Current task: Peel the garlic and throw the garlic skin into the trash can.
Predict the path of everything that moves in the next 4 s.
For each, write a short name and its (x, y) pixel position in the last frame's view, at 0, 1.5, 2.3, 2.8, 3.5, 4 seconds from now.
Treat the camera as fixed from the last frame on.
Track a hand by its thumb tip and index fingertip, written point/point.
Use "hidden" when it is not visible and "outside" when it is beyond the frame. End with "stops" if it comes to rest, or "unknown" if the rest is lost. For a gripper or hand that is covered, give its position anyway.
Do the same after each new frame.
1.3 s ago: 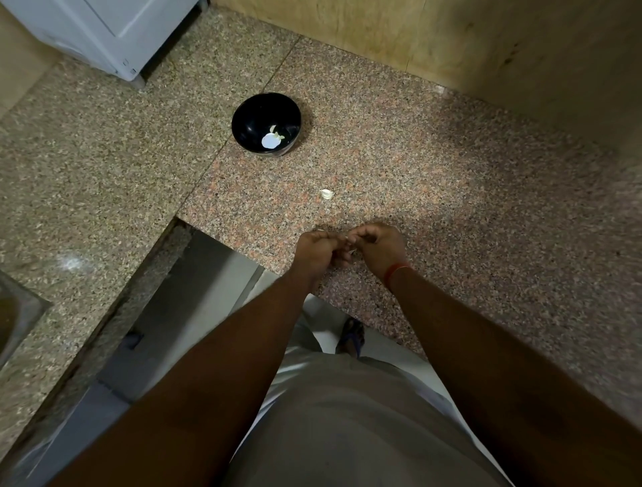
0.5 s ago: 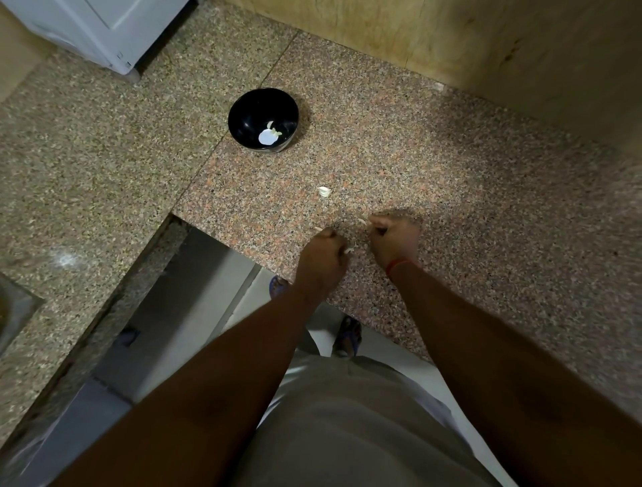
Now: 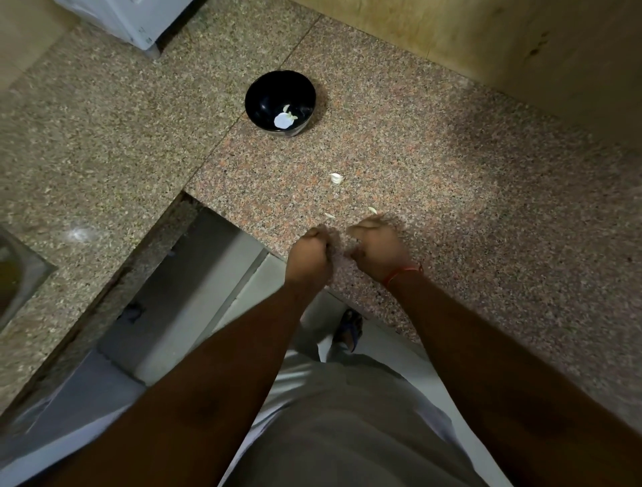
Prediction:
garlic skin scraps: hidden (117, 467) (168, 435) (155, 443) hidden hidden
left hand: (324, 249)/(326, 248) (124, 463)/(122, 466) (169, 437)/(166, 433) (152, 448)/(155, 439) (90, 431)/(91, 412) (238, 283)/(238, 265)
right hand: (349, 251)/(349, 229) (122, 451)/(123, 439) (171, 430)/(164, 439) (169, 429)/(164, 426) (92, 424)/(83, 400) (266, 275)/(257, 244)

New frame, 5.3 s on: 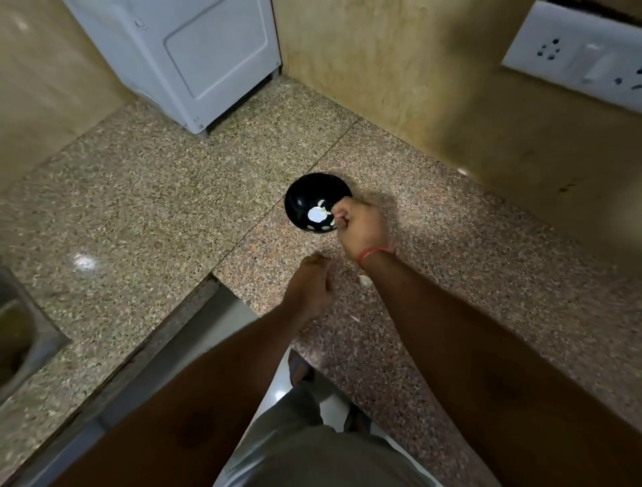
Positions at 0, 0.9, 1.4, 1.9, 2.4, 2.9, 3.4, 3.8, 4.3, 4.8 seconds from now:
small garlic clove: (355, 318) (359, 318) (362, 332) (362, 332) (365, 325) (361, 323) (364, 319) (366, 317) (366, 316) (364, 309)
left hand: (326, 286)/(330, 260) (348, 318)/(352, 318) (356, 337)/(358, 338) (349, 337)/(349, 339) (358, 329)/(364, 338) (360, 324)/(364, 335) (356, 327)/(362, 335) (363, 323)/(363, 332) (366, 321)/(366, 330) (362, 315)/(363, 326)
right hand: (342, 222)/(333, 215) (366, 327)/(363, 322) (378, 340)/(372, 341) (379, 340)/(371, 339) (378, 328)/(374, 331) (369, 329)/(370, 329) (375, 325)/(372, 319) (376, 323)/(373, 317) (376, 325)/(374, 317) (373, 316)/(369, 308)

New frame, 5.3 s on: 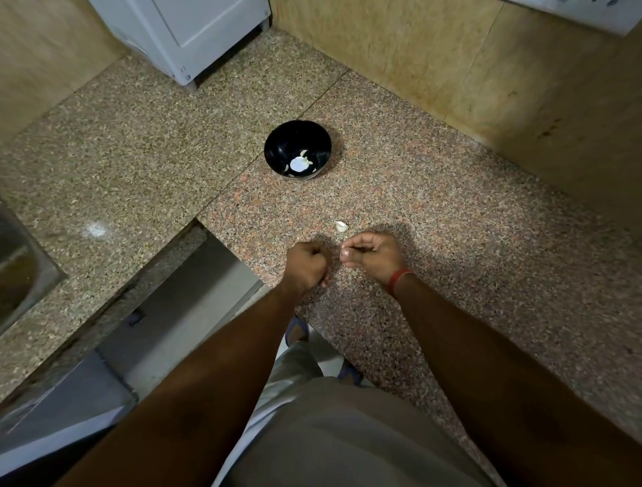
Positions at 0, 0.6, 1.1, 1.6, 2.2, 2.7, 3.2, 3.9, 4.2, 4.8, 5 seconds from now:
left hand: (326, 253)/(328, 269) (335, 258)/(336, 261) (336, 254)/(333, 262) (337, 250)/(335, 257) (337, 253)/(340, 255) (338, 250)/(336, 257) (336, 247)/(335, 256) (336, 251)/(337, 256) (337, 251)/(336, 255) stops

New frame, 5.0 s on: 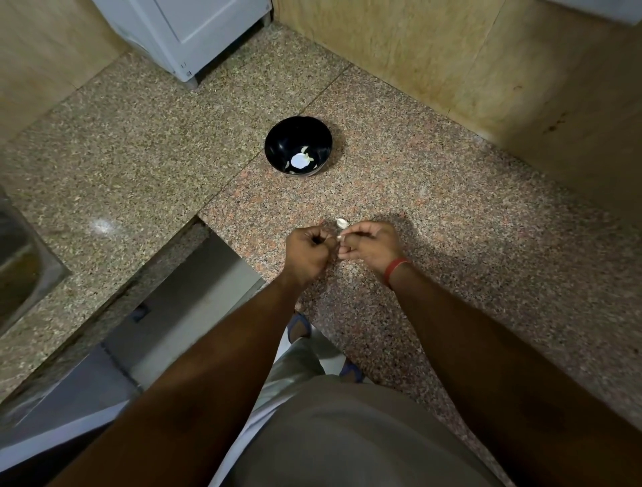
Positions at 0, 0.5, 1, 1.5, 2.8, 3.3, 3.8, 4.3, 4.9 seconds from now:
small garlic clove: (339, 239) (341, 240) (340, 237) (336, 234) (324, 236) (309, 234) stops
left hand: (332, 241)/(335, 248) (338, 243)/(339, 248) (335, 243)/(336, 248) (332, 238)/(331, 246) (313, 245)/(316, 249) (310, 241)/(311, 244) (308, 242)/(308, 248) (306, 244)/(307, 250) (310, 240)/(309, 243)
right hand: (345, 244)/(344, 240) (346, 247)/(347, 241) (344, 247)/(343, 239) (342, 246)/(339, 235) (332, 239)/(328, 240) (316, 238)/(314, 242) (318, 237)/(314, 239) (319, 240)/(318, 247) (319, 237)/(315, 242)

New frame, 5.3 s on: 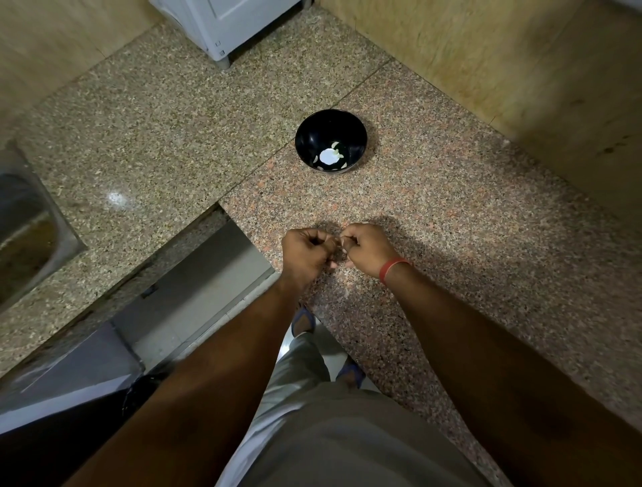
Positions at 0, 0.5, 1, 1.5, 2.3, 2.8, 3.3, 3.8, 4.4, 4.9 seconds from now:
left hand: (334, 242)/(334, 246) (334, 243)/(332, 247) (335, 240)/(336, 248) (331, 239)/(332, 247) (323, 249)/(326, 253) (315, 267)/(325, 267) (318, 275)/(330, 272) (314, 274)/(324, 268) (325, 270)/(334, 262) (331, 276)/(333, 273)
right hand: (346, 244)/(343, 250) (345, 244)/(344, 252) (346, 238)/(342, 236) (341, 236)/(337, 232) (353, 237)/(353, 232) (379, 251)/(368, 247) (372, 250)/(358, 242) (355, 244)/(337, 240) (377, 275)/(361, 264) (355, 287)/(357, 270)

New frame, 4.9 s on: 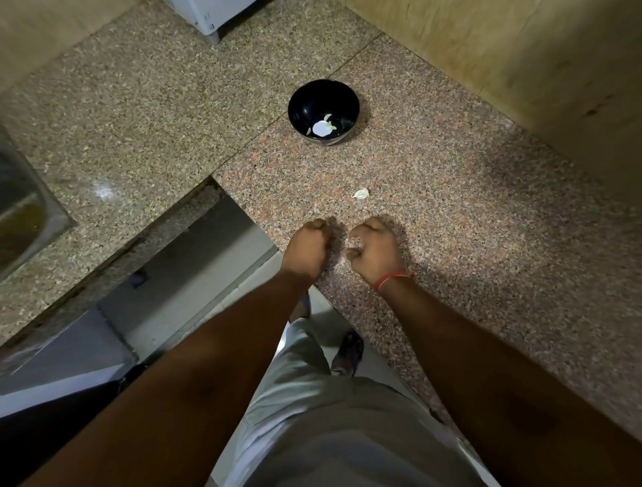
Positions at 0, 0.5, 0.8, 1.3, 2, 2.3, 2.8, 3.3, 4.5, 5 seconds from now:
garlic skin scraps: hidden (336, 246) (335, 248) (326, 258) (313, 271) (307, 277) (236, 303) (151, 376) (136, 406) hidden
left hand: (326, 244)/(328, 242) (327, 250)/(332, 246) (327, 248)/(329, 240) (279, 298)/(293, 285) (300, 273)/(312, 270) (293, 279)/(305, 275) (235, 307)/(242, 303) (153, 381)/(152, 374) (135, 409)/(137, 402) (135, 409)/(128, 400)
right hand: (351, 252)/(352, 236) (350, 254)/(341, 257) (349, 255)/(341, 260) (313, 294)/(304, 290) (339, 260)/(325, 257) (318, 279)/(313, 283) (255, 312)/(251, 305) (154, 369)/(148, 363) (143, 404)/(142, 399) (126, 420)/(118, 420)

